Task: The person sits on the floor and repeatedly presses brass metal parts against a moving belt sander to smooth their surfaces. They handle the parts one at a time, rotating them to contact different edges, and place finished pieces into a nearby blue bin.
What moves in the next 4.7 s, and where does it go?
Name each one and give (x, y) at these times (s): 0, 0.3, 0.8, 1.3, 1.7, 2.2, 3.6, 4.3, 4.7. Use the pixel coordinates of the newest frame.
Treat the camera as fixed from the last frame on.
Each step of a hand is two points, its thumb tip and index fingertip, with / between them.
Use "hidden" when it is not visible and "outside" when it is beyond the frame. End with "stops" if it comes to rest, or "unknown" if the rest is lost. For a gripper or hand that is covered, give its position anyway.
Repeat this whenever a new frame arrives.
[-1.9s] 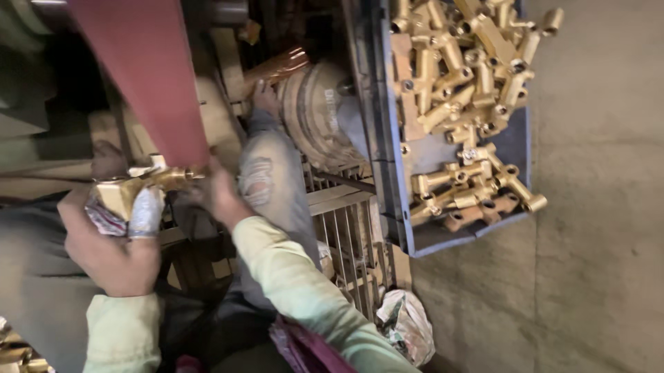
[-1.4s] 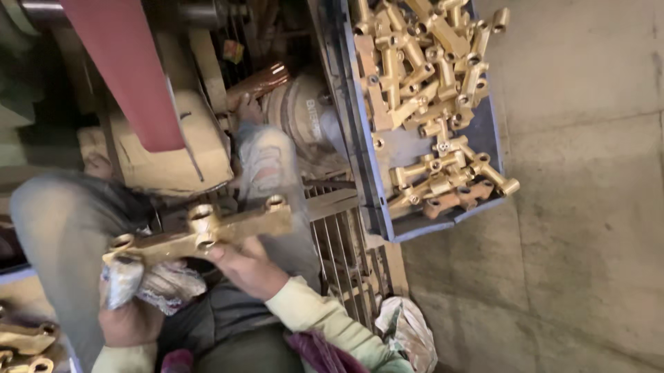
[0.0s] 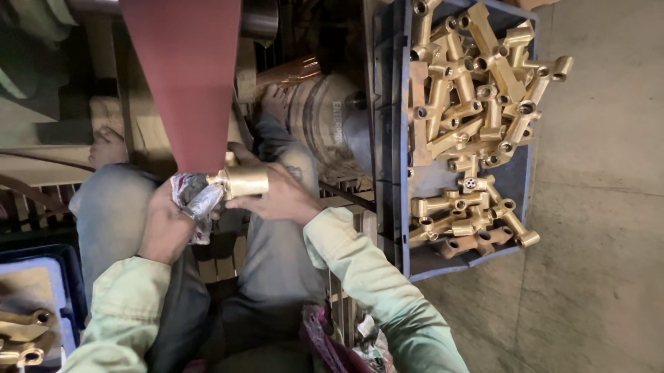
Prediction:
brass faucet body: (234, 180) (231, 174) (229, 180) (226, 191) (229, 178) (246, 278) (229, 170) (229, 182) (236, 207)
patterned cloth rag: (195, 202) (192, 201) (191, 203) (192, 206) (191, 202) (194, 287) (191, 200) (192, 199) (196, 211)
left hand: (212, 193)/(212, 181) (207, 194)/(208, 179) (207, 193)/(208, 181) (203, 196)/(206, 175) (202, 191)/(206, 176) (225, 297)/(218, 262) (205, 192)/(208, 177) (204, 190)/(208, 173) (196, 219)/(201, 197)
right hand: (225, 205)/(223, 171) (227, 199)/(232, 172) (228, 173)/(222, 174) (227, 155)/(236, 174) (219, 139)/(214, 193) (270, 286)/(276, 243) (225, 199)/(228, 156) (233, 149)/(222, 177) (236, 170)/(232, 164)

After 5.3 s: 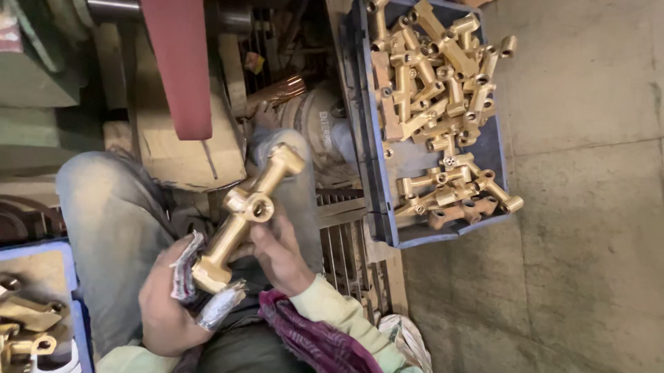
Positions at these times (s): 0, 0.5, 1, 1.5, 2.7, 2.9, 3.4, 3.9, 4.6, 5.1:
brass faucet body: (247, 212) (228, 219) (261, 212) (239, 181) (229, 172) (226, 170) (248, 220) (239, 208) (229, 163) (232, 144)
patterned cloth rag: (191, 271) (162, 274) (198, 269) (197, 203) (198, 182) (197, 186) (202, 249) (192, 222) (194, 177) (194, 176)
left hand: (237, 290)/(192, 241) (149, 232)/(172, 232) (206, 258)/(216, 238) (212, 210)/(215, 182) (206, 170)/(214, 169) (197, 177)/(209, 175) (224, 253)/(219, 231) (219, 224)/(218, 197) (211, 166)/(209, 158) (210, 164)/(211, 160)
right hand: (260, 231)/(249, 197) (274, 223)/(283, 188) (271, 215)/(260, 186) (241, 199)/(242, 181) (232, 147)/(235, 157) (235, 148)/(232, 165) (257, 223)/(253, 215) (270, 212)/(271, 174) (235, 172)/(229, 134) (223, 171)/(226, 150)

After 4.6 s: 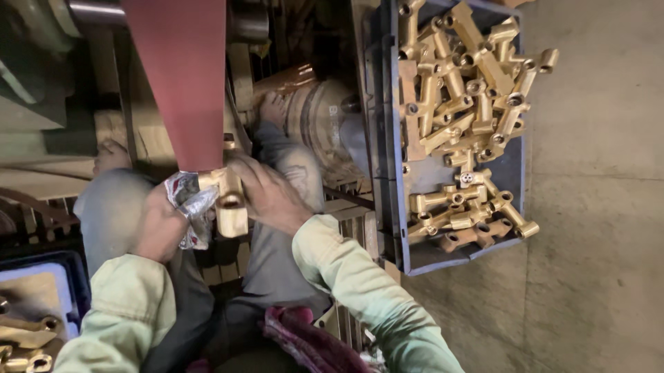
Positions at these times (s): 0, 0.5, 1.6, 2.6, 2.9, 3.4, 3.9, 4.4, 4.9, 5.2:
brass faucet body: (229, 189) (233, 167) (231, 161) (239, 287) (242, 247) (230, 180) (220, 174) (214, 176) (227, 186) (227, 181)
patterned cloth rag: (190, 205) (191, 205) (193, 204) (150, 343) (152, 269) (156, 190) (148, 196) (148, 211) (156, 197) (160, 194)
left hand: (209, 193)/(207, 182) (208, 192)/(210, 186) (200, 195)/(209, 184) (208, 344)/(183, 293) (183, 290)/(183, 241) (167, 207)/(161, 160) (169, 199)/(163, 168) (156, 196)/(156, 173) (159, 211)/(161, 167) (172, 200)/(165, 158)
right hand: (235, 198)/(231, 158) (223, 197)/(226, 172) (223, 193)/(220, 162) (261, 287)/(301, 254) (283, 256)/(291, 218) (268, 188)/(278, 159) (258, 183)/(274, 162) (253, 179)/(264, 171) (268, 199)/(281, 175) (265, 192)/(280, 166)

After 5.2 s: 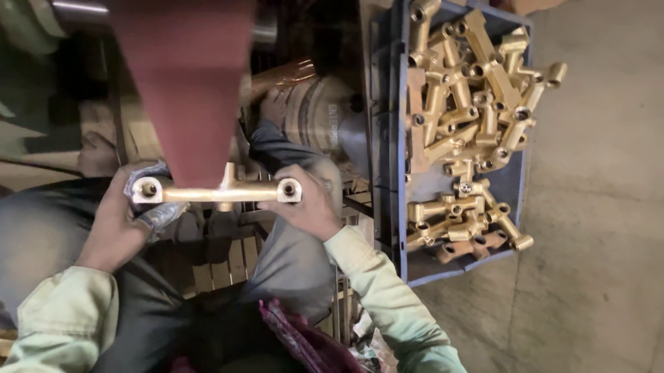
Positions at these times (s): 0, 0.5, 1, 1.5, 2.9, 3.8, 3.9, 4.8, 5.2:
brass faucet body: (222, 193) (203, 199) (160, 198) (173, 187) (174, 195) (261, 299) (273, 277) (222, 192) (217, 185)
patterned cloth rag: (151, 205) (117, 236) (81, 225) (97, 215) (103, 224) (238, 339) (172, 306) (146, 221) (153, 224)
left hand: (164, 212)/(158, 168) (149, 224)/(141, 196) (74, 231)/(92, 186) (102, 217)/(101, 175) (125, 224)/(106, 193) (251, 338)/(233, 292) (209, 324)/(176, 269) (167, 219)/(149, 179) (158, 217)/(154, 178)
right hand: (262, 205)/(277, 179) (253, 206)/(246, 200) (239, 184)/(234, 178) (247, 158)/(242, 167) (242, 159)/(238, 153) (247, 301)/(258, 263) (285, 276)/(308, 237) (262, 201)/(277, 172) (257, 195)/(270, 168)

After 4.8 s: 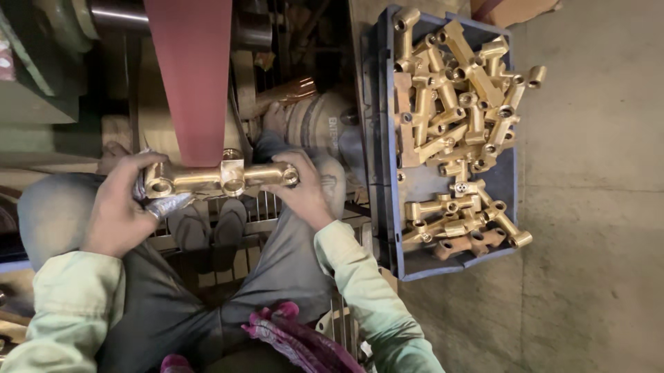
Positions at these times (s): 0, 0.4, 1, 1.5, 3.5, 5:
brass faucet body: (226, 177) (223, 177) (221, 177) (207, 194) (153, 220) hidden
patterned cloth rag: (156, 199) (162, 206) (157, 215) (132, 203) (55, 265) hidden
left hand: (175, 199)/(159, 159) (166, 200)/(164, 164) (164, 190)/(168, 168) (135, 225)/(144, 178) (41, 253)/(57, 213) (175, 136)/(182, 127)
right hand: (264, 189)/(278, 161) (259, 183)/(271, 158) (255, 177)/(268, 167) (255, 198)/(267, 172) (204, 239)/(216, 219) (387, 221)/(390, 213)

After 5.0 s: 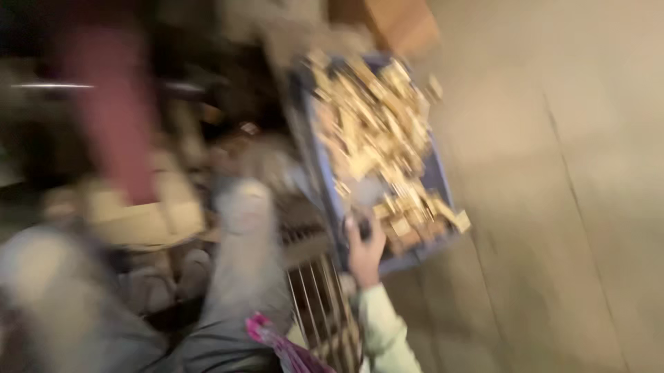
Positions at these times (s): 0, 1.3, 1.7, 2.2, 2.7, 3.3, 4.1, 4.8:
brass faucet body: (394, 205) hidden hidden (304, 260) (263, 257) (280, 251) (246, 274) (220, 229)
patterned cloth rag: hidden (163, 275) (194, 249) (277, 264) (224, 273) (236, 268) (202, 278) (184, 240)
left hand: (159, 170)/(165, 165) (168, 271)/(163, 253) (194, 265)/(187, 246) (277, 263)/(280, 246) (224, 263)/(237, 254) (240, 273)/(236, 255) (220, 282)/(208, 256) (196, 233)/(201, 224)
right hand: (349, 222)/(352, 215) (342, 259)/(337, 249) (296, 241)/(294, 221) (284, 243)/(285, 210) (255, 257)/(266, 208) (279, 251)/(268, 228) (251, 263)/(242, 251) (222, 204)/(221, 200)

